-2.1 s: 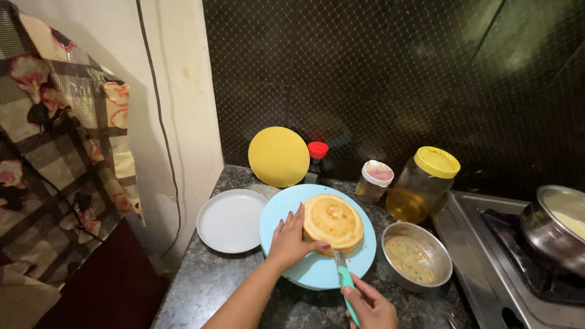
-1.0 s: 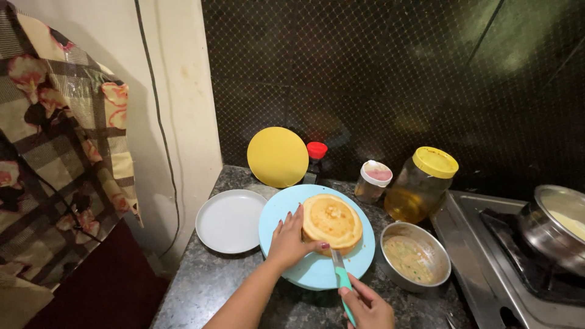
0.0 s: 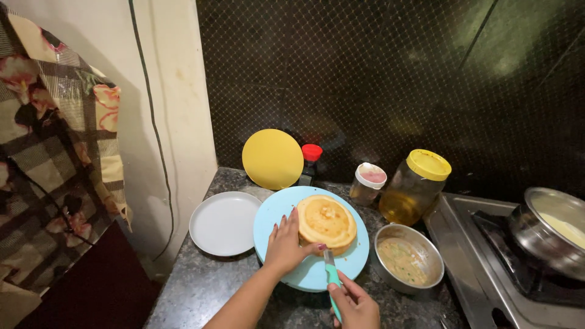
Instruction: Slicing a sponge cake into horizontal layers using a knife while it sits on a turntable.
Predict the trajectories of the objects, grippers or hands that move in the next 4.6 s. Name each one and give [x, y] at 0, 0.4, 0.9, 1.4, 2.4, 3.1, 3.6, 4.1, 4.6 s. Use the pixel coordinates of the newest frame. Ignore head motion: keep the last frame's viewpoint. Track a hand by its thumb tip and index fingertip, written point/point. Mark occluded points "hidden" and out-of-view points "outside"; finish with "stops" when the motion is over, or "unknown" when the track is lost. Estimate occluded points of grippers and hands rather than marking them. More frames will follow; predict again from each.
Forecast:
left hand: [323, 248]/[292, 209] [324, 248]/[291, 209] [320, 242]/[291, 210] [320, 242]/[292, 211] [317, 243]/[298, 191] [321, 247]/[294, 198] [322, 245]/[292, 198] stops
right hand: [331, 287]/[335, 275] [329, 286]/[334, 276] [330, 292]/[334, 279] [330, 292]/[334, 280] [337, 277]/[337, 264] [335, 281]/[339, 262] [333, 282]/[338, 263] stops

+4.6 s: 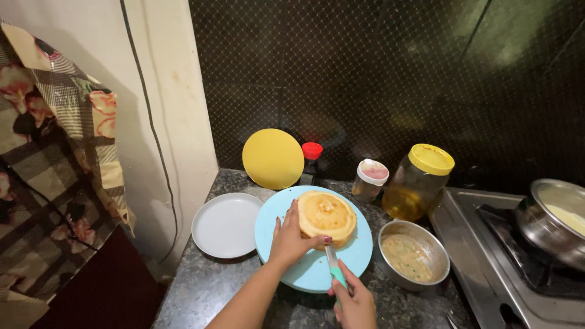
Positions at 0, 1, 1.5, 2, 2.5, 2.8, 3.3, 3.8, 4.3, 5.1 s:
left hand: [330, 241]/[291, 200] [308, 218]/[291, 203] [303, 215]/[291, 204] [301, 214]/[291, 205] [303, 215]/[284, 208] [304, 237]/[284, 197] [310, 235]/[286, 200] stops
right hand: [334, 283]/[339, 263] [332, 277]/[338, 259] [329, 275]/[333, 257] [329, 278]/[333, 259] [337, 271]/[341, 252] [338, 272]/[341, 253] [338, 272]/[341, 254] [364, 258]/[347, 258] [355, 260]/[347, 255] [356, 257]/[348, 257]

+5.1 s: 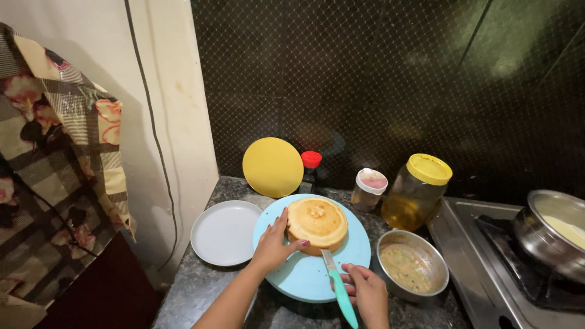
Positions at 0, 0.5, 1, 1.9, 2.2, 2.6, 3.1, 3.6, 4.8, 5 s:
knife with mint green handle: [333, 271] [334, 271] [331, 271] [324, 272] [323, 274] [320, 273] [331, 271] stops
left hand: [308, 244]/[283, 208] [308, 245]/[281, 209] [308, 243]/[280, 211] [309, 243]/[281, 213] [310, 243]/[281, 213] [304, 239]/[282, 213] [303, 243]/[275, 216] [301, 245]/[278, 208] [307, 245]/[273, 219] [299, 245]/[273, 207]
right hand: [352, 267]/[344, 267] [343, 263]/[337, 266] [335, 282]/[333, 266] [327, 284]/[327, 267] [326, 287]/[326, 269] [322, 283]/[324, 268] [336, 282]/[335, 266] [338, 281]/[338, 268] [333, 277]/[331, 262] [338, 274]/[336, 260]

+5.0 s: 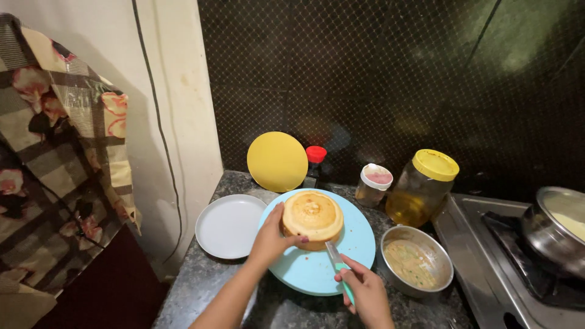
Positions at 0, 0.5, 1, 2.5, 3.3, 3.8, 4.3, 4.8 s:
round sponge cake: [312, 219] [312, 221] [308, 221] [307, 229] [312, 232] stops
knife with mint green handle: [339, 264] [335, 269] [329, 267] [342, 277] [351, 274] [347, 274] [341, 277] [340, 276]
left hand: [305, 241]/[279, 203] [307, 242]/[281, 207] [311, 244]/[276, 213] [325, 258]/[277, 229] [315, 261]/[284, 207] [320, 260]/[284, 211] [316, 259]/[282, 212] [323, 259]/[282, 215]
right hand: [344, 271]/[342, 257] [339, 278]/[338, 263] [333, 274]/[331, 259] [348, 284]/[346, 272] [356, 280]/[353, 267] [353, 283]/[349, 268] [347, 285]/[343, 268] [344, 284]/[340, 267]

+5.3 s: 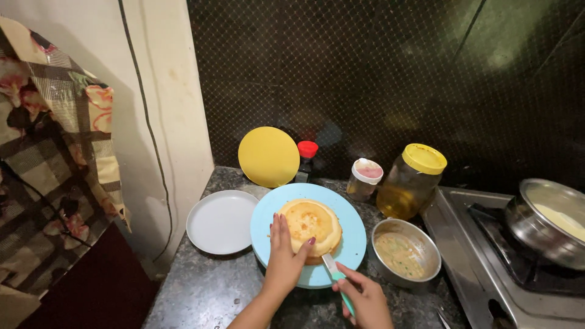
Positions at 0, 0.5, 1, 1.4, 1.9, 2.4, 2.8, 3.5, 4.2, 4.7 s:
round sponge cake: [309, 229] [310, 229] [314, 229] [315, 228] [319, 230] [323, 222] [323, 219] [315, 216] [305, 215] [300, 219]
knife with mint green handle: [335, 273] [335, 271] [338, 267] [340, 277] [340, 283] [343, 262] [341, 259] [337, 254] [330, 254] [329, 256]
left hand: [311, 242]/[280, 216] [316, 248]/[283, 221] [313, 257]/[283, 205] [324, 255]/[283, 210] [333, 252]/[288, 218] [321, 244]/[291, 199] [334, 247]/[294, 206] [308, 225]/[277, 211] [276, 229]/[247, 234] [287, 270]/[289, 268]
right hand: [340, 282]/[337, 266] [340, 280]/[336, 264] [342, 274]/[340, 259] [345, 289]/[343, 273] [344, 293]/[343, 276] [348, 268]/[346, 255] [344, 266]/[343, 252] [340, 261]/[338, 247] [334, 259]/[333, 247] [335, 264]/[331, 250]

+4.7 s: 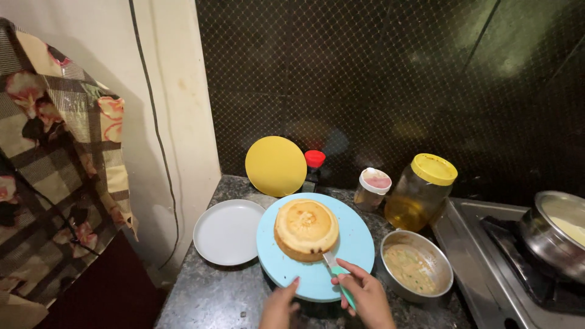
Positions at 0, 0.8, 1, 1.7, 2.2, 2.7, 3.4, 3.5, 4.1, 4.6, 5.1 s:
round sponge cake: [306, 229] [309, 241] [315, 242] [328, 240] stops
knife with mint green handle: [336, 269] [341, 279] [343, 282] [356, 285] [362, 287] [363, 291] [368, 299] [369, 300] [373, 304] [376, 308] [384, 316]
left hand: [293, 282]/[295, 280] [280, 268]/[281, 270] [305, 287]/[304, 290] [303, 284]/[298, 281] [324, 318]/[316, 318] [347, 272]/[359, 253] [344, 268]/[359, 250] stops
right hand: [342, 277]/[338, 262] [350, 290]/[345, 276] [352, 294]/[347, 278] [367, 295]/[362, 284] [373, 301]/[368, 284] [373, 306]/[368, 289] [378, 316]/[374, 298] [379, 311]/[376, 298] [383, 318]/[380, 303] [386, 318]/[384, 306] outside/[393, 318]

